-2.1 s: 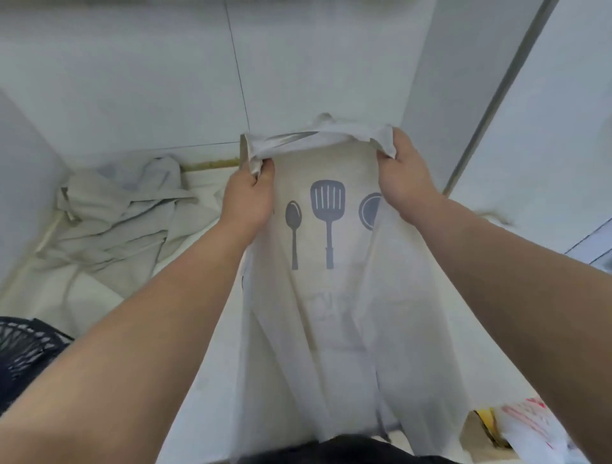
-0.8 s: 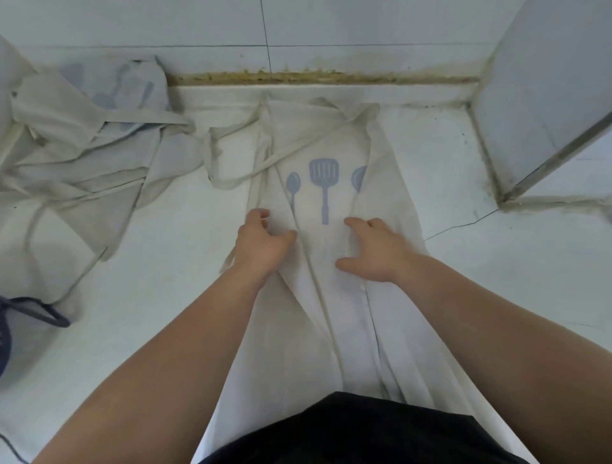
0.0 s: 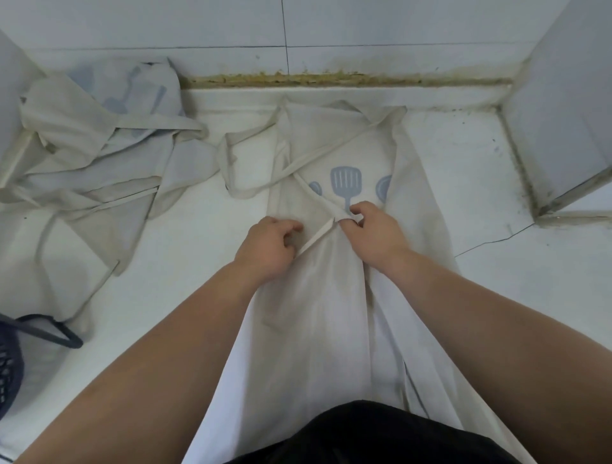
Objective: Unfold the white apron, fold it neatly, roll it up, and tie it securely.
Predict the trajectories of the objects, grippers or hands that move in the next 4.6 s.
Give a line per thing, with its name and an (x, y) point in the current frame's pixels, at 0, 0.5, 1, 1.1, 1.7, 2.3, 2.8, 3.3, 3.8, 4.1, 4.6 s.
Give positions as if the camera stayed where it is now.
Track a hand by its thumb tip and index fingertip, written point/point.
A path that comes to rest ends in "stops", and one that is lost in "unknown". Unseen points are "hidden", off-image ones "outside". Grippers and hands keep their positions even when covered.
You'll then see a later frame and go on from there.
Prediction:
white apron with utensil print: (335, 268) (345, 261) (354, 263) (355, 258) (344, 235) (334, 232) (338, 239) (348, 259) (349, 267) (354, 267) (346, 259)
left hand: (287, 243)/(300, 223) (296, 223)/(274, 201) (301, 222)/(282, 215) (303, 216)/(284, 208) (302, 171)/(291, 166) (285, 145)/(276, 135) (277, 152)/(273, 152) (281, 216)/(270, 226) (303, 223)/(309, 194) (335, 248)/(334, 217) (335, 241)/(335, 217)
right hand: (342, 215)/(349, 204) (361, 183)/(360, 192) (464, 170)/(483, 195) (422, 171)/(461, 169) (323, 175)/(325, 186) (308, 176)/(316, 188) (319, 181)/(322, 185) (352, 208)/(354, 207) (388, 258)/(375, 225) (382, 207)/(385, 215) (340, 204)/(355, 189)

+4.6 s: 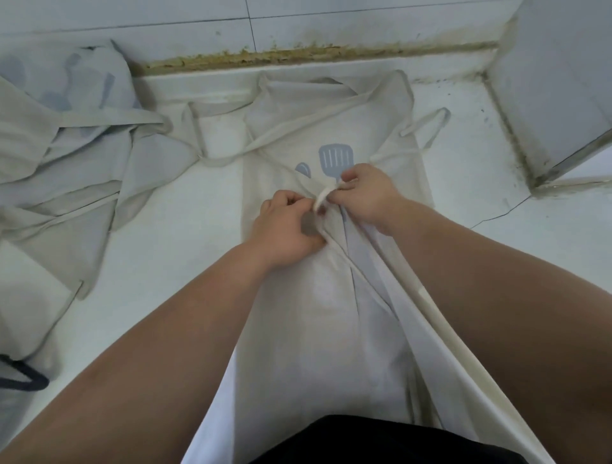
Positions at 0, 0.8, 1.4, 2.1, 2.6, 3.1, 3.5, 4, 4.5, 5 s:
white apron with utensil print: (339, 254) (335, 260) (341, 266) (368, 321) (370, 317) (379, 355) (374, 361) (370, 365) (382, 377) (387, 375)
left hand: (326, 235)/(323, 208) (296, 179)/(291, 187) (331, 259)/(333, 259) (452, 389)/(392, 369) (425, 385)/(390, 363) (387, 402)/(381, 411) (373, 405)/(395, 372) (485, 430)/(489, 409) (470, 401)/(474, 391) (469, 404)/(484, 359)
right hand: (328, 194)/(342, 176) (357, 250)/(357, 219) (437, 240)/(426, 216) (505, 396)/(487, 363) (505, 425)/(479, 375) (486, 429)/(476, 445) (474, 456)/(475, 450) outside/(477, 460) outside outside

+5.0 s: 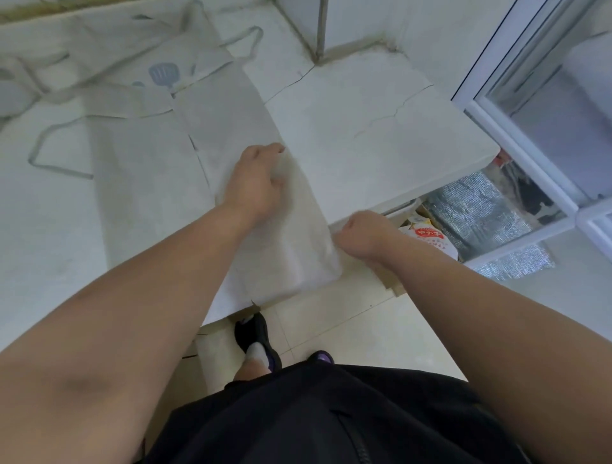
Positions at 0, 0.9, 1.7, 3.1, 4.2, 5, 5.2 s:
white apron with utensil print: (201, 158) (189, 151) (195, 145) (190, 139) (192, 137) stops
left hand: (274, 175)/(278, 147) (200, 185)/(203, 185) (175, 108)/(162, 101) (115, 96)/(112, 99) (152, 113)/(135, 100) (154, 115)/(133, 96) (158, 115)/(137, 95)
right hand: (336, 232)/(341, 238) (261, 193)/(269, 184) (197, 133)/(208, 118) (222, 80)/(225, 82) (198, 70)/(191, 68) (206, 63)/(215, 67) (209, 63)/(214, 67)

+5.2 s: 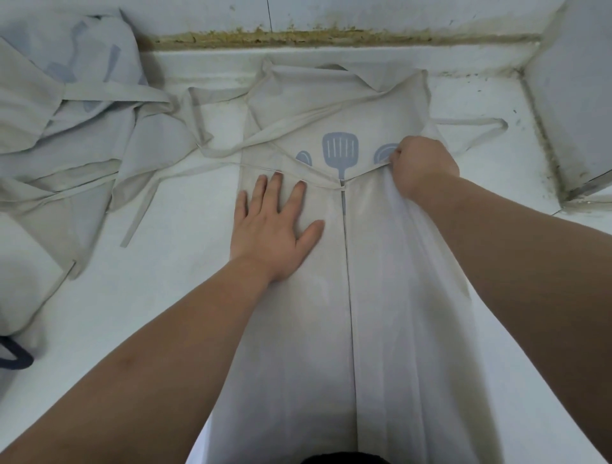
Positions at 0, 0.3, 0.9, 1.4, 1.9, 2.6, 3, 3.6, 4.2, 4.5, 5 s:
white apron with utensil print: (346, 249) (347, 244) (350, 269) (353, 295) (351, 323) (348, 361) (352, 396) (350, 344) (348, 334) (349, 336) (352, 348)
left hand: (318, 219)/(300, 177) (330, 219)/(306, 172) (321, 277)/(317, 248) (311, 331)/(282, 281) (292, 421)/(290, 357) outside outside (244, 445)/(238, 444) (248, 438)/(235, 433) outside/(254, 453) outside/(278, 436)
right hand: (402, 155)/(402, 155) (393, 149)/(400, 125) (369, 280)/(389, 236) (386, 326)/(397, 290) (368, 402)/(379, 366) outside outside (429, 461)/outside (464, 455)/(458, 452) outside/(420, 434) outside

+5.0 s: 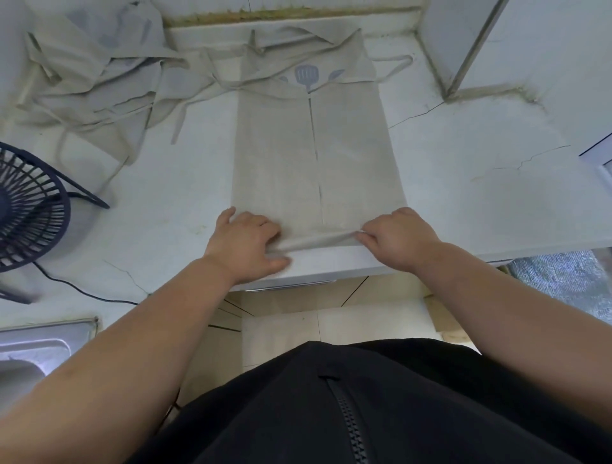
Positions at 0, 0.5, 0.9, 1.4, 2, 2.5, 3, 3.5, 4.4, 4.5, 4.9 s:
white apron with utensil print: (316, 144) (313, 132) (312, 131) (309, 131) (309, 116) (312, 114) (308, 98) (308, 98) (307, 97) (307, 98) (308, 93)
left hand: (289, 254)/(279, 233) (257, 210)/(251, 219) (254, 202)/(234, 199) (284, 224)/(271, 200) (246, 175)/(242, 178) (266, 182)/(269, 173) (255, 157)/(253, 165) (238, 160)/(247, 151) (253, 139)/(248, 135) (250, 148)/(257, 133) (282, 155)/(266, 143)
right hand: (357, 227)/(375, 244) (376, 205)/(381, 212) (398, 205)/(394, 189) (354, 218)/(360, 203) (378, 176)/(380, 178) (351, 189)/(349, 176) (361, 165)/(364, 159) (372, 148)/(354, 135) (357, 134)/(363, 131) (363, 143)/(360, 135) (340, 151)/(351, 135)

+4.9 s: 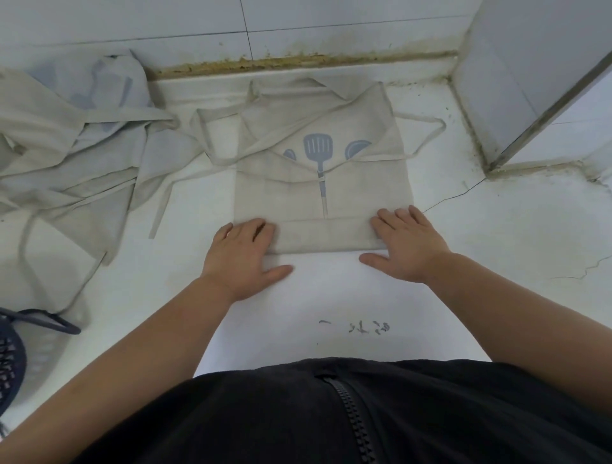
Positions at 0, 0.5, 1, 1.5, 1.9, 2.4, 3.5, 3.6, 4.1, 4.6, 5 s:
white apron with utensil print: (321, 177) (321, 184) (320, 182) (320, 183) (321, 183) (322, 184) (320, 169) (319, 168) (323, 195) (327, 208) (327, 216)
left hand: (290, 264)/(270, 229) (260, 227)/(252, 229) (264, 232)/(293, 205) (264, 231)/(268, 209) (263, 230)/(242, 200) (256, 240)/(267, 227) (262, 210)/(272, 197) (289, 229)/(273, 210) (274, 249)/(271, 237) (270, 239)/(273, 247) (272, 231)/(284, 218)
right hand: (360, 252)/(372, 219) (365, 233)/(388, 227) (366, 222)/(356, 186) (370, 201)/(380, 206) (384, 206)/(440, 208) (351, 235)/(357, 233) (373, 207)/(366, 192) (355, 225)/(367, 200) (384, 244)/(373, 236) (372, 258)/(373, 250) (381, 233)/(392, 232)

